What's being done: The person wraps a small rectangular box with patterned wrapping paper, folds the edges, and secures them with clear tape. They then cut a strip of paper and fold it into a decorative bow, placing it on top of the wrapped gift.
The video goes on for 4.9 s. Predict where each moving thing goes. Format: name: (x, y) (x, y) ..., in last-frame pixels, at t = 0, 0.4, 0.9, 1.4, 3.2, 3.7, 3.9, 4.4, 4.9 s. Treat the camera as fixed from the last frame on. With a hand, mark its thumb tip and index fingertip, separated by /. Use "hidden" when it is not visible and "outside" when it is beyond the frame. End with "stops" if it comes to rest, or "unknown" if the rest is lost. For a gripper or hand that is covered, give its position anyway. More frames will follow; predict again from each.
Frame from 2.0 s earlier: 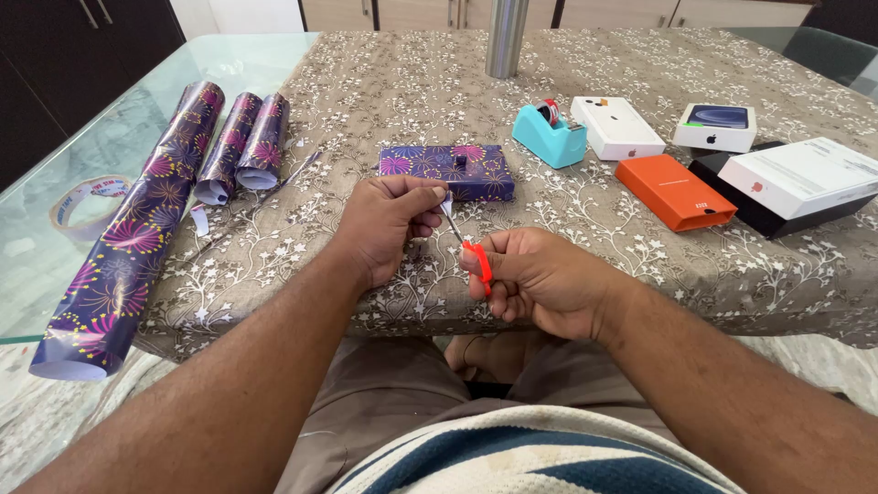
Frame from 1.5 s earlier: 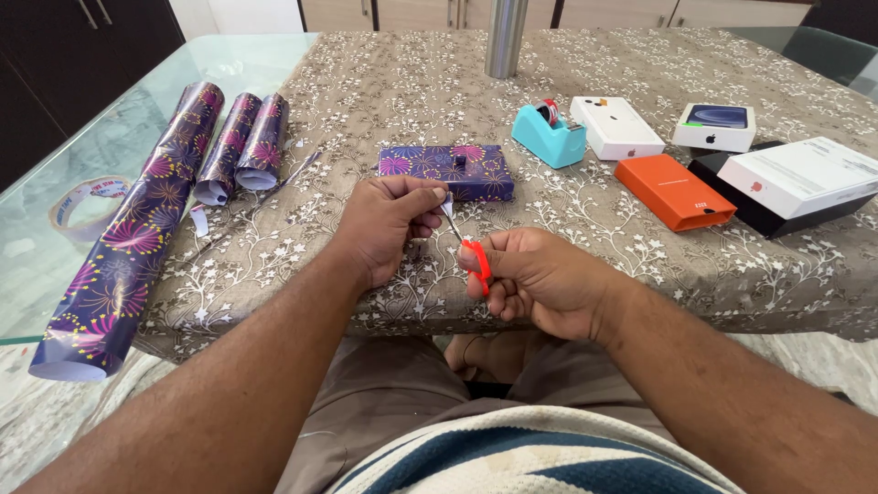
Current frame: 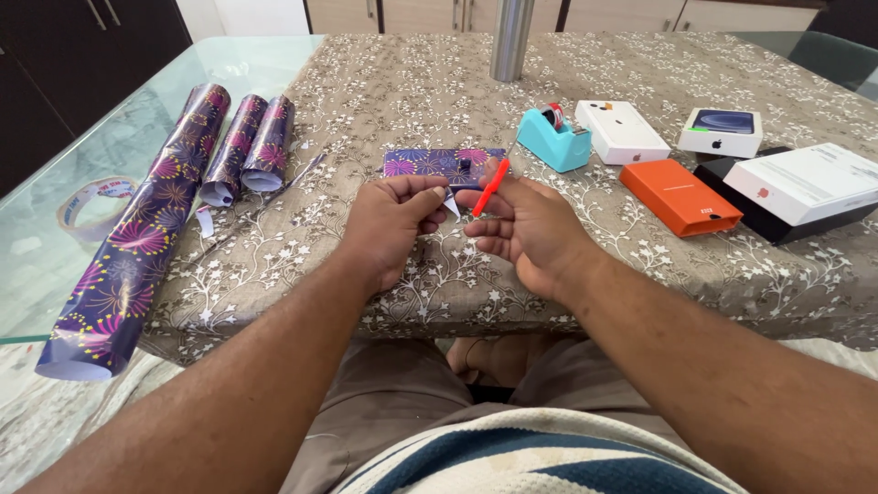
small red-handled scissors: (494, 181) (486, 175) (463, 225) (457, 236) (459, 236) (459, 237) (459, 237) (458, 237) (486, 210)
small strip of purple wrapping paper: (450, 202) (449, 195) (436, 174) stops
left hand: (440, 191)/(447, 187) (444, 196)/(440, 198) (427, 179)/(427, 177) stops
right hand: (496, 162)/(476, 187) (485, 157)/(474, 176) (457, 218)/(464, 239) (453, 244)/(454, 246) (456, 247)/(457, 247) (456, 248)/(458, 248) (455, 248)/(459, 248) (456, 249)/(458, 249) (482, 209)/(483, 206)

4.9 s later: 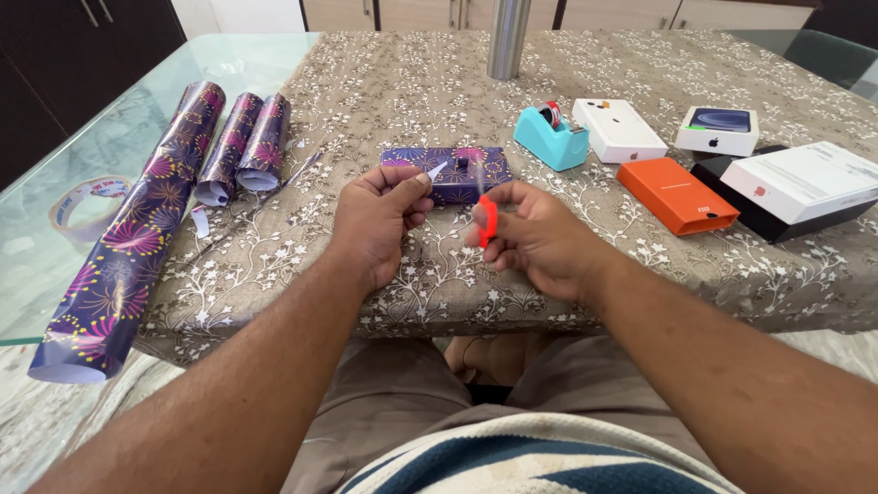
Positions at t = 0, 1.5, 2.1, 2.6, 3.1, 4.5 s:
small red-handled scissors: (486, 213) (590, 147) stops
small strip of purple wrapping paper: (435, 172) (446, 125) (453, 132) (451, 138) (450, 141) (453, 148)
left hand: (425, 180)/(421, 176) (440, 129)/(436, 120) (445, 135)/(440, 128) (441, 140)/(436, 133) (442, 145)/(436, 138) (443, 153)/(438, 147)
right hand: (481, 211)/(482, 207) (513, 131)/(509, 123) (502, 136)/(502, 130) (490, 150)/(485, 142) (485, 154)/(480, 147) (484, 159)/(481, 150)

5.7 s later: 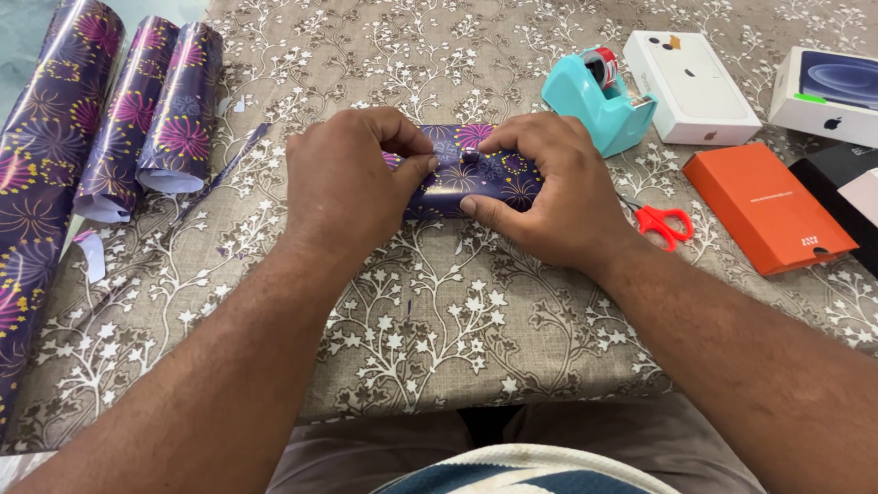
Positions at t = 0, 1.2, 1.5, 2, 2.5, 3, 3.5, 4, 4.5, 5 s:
small strip of purple wrapping paper: (443, 158) (457, 155) (453, 154) (458, 156) (462, 157) (463, 157) (460, 161) stops
left hand: (433, 162)/(422, 154) (447, 159)/(444, 153) (449, 156)/(444, 151) (455, 161)/(447, 157) (457, 163)/(449, 156) (461, 164)/(450, 154) (457, 175)/(449, 155) (462, 172)/(453, 157) (462, 176)/(453, 154) (455, 172)/(439, 157)
right hand: (468, 214)/(489, 149) (465, 214)/(488, 154) (465, 210)/(493, 154) (468, 209)/(492, 156) (470, 206)/(491, 152) (493, 169)/(494, 147) (488, 163)/(489, 156) stops

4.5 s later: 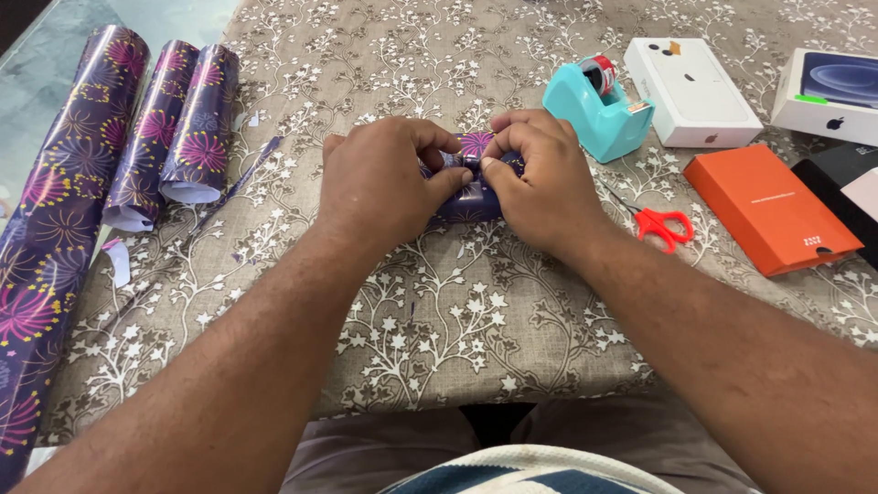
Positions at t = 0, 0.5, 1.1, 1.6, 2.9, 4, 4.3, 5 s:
small strip of purple wrapping paper: (457, 162) (458, 164) (439, 166) (439, 169) (440, 166) (434, 183) (434, 182) (434, 172)
left hand: (464, 180)/(455, 158) (456, 176)/(441, 162) (431, 175)/(418, 170) (429, 178)/(420, 168) (427, 168)/(427, 156) (424, 194)/(433, 169) (423, 192)/(434, 167) (433, 195)/(428, 143)
right hand: (490, 165)/(493, 163) (490, 164)/(493, 163) (488, 171)/(492, 159) (476, 182)/(486, 155) (476, 173)/(498, 141) (448, 214)/(453, 179) (443, 220)/(449, 182) (447, 222)/(449, 181)

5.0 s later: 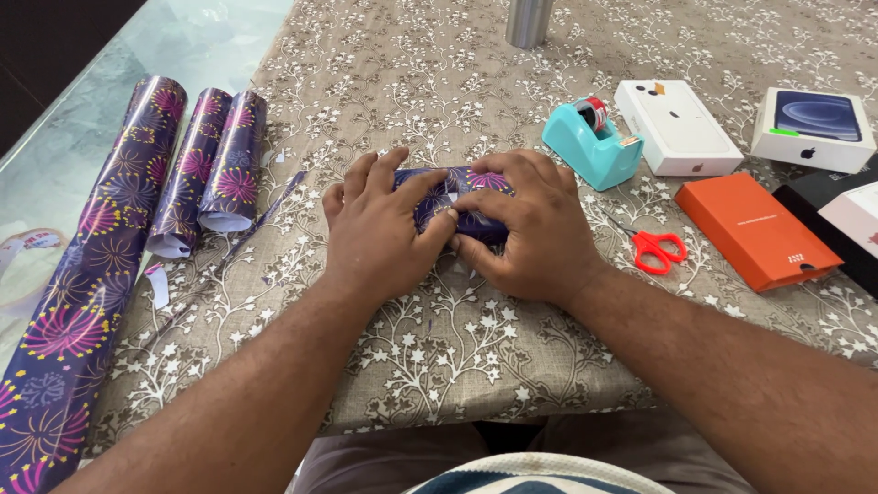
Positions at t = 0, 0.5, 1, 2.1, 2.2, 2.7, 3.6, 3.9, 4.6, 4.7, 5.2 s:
small strip of purple wrapping paper: (447, 200) (449, 202) (450, 207) (455, 220) (453, 218) (427, 203) (402, 203) (400, 208) (400, 201) stops
left hand: (447, 221)/(440, 174) (444, 226)/(445, 186) (443, 225)/(447, 200) (445, 243)/(444, 230) (443, 233)/(441, 225) (419, 198)/(416, 201) (380, 202)/(395, 181) (383, 210)/(402, 193) (384, 201)/(397, 192) (389, 199)/(396, 191) (391, 193)/(393, 193)
right hand: (461, 247)/(461, 209) (462, 246)/(462, 206) (459, 248)/(461, 207) (488, 218)/(502, 163) (487, 218)/(501, 162) (483, 223)/(497, 166) (427, 259)/(432, 222) (409, 268)/(413, 222) (394, 269)/(412, 205) (394, 270)/(410, 205) (398, 270)/(409, 216)

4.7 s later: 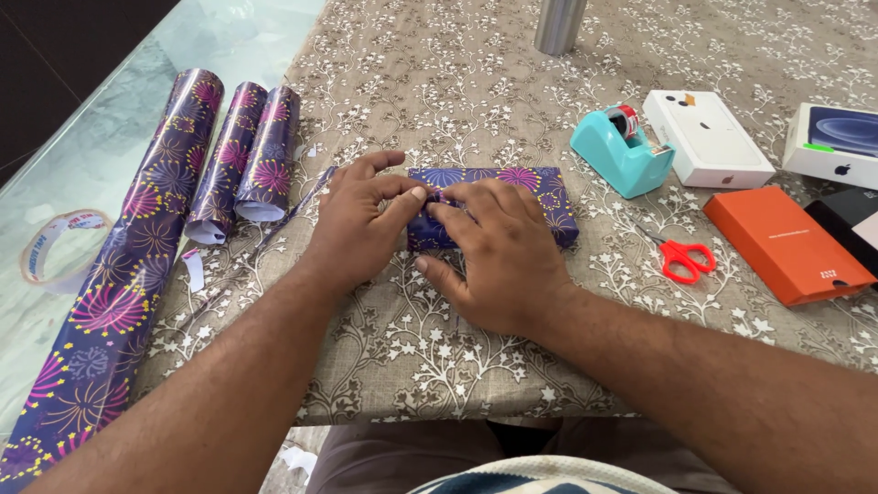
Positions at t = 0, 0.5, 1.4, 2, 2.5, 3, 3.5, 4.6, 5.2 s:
left hand: (418, 197)/(424, 189) (419, 191)/(420, 191) (413, 211)/(424, 192) (408, 175)/(416, 186) (418, 186)/(415, 182) (414, 202)/(417, 174) (412, 223)/(424, 197) (432, 235)/(424, 200) (432, 236)/(423, 202)
right hand: (422, 266)/(440, 203) (426, 266)/(439, 214) (427, 263)/(442, 218) (428, 259)/(441, 217) (417, 267)/(438, 198) (413, 272)/(439, 198) (419, 271)/(441, 198) (636, 163)/(657, 149) (629, 157)/(638, 155)

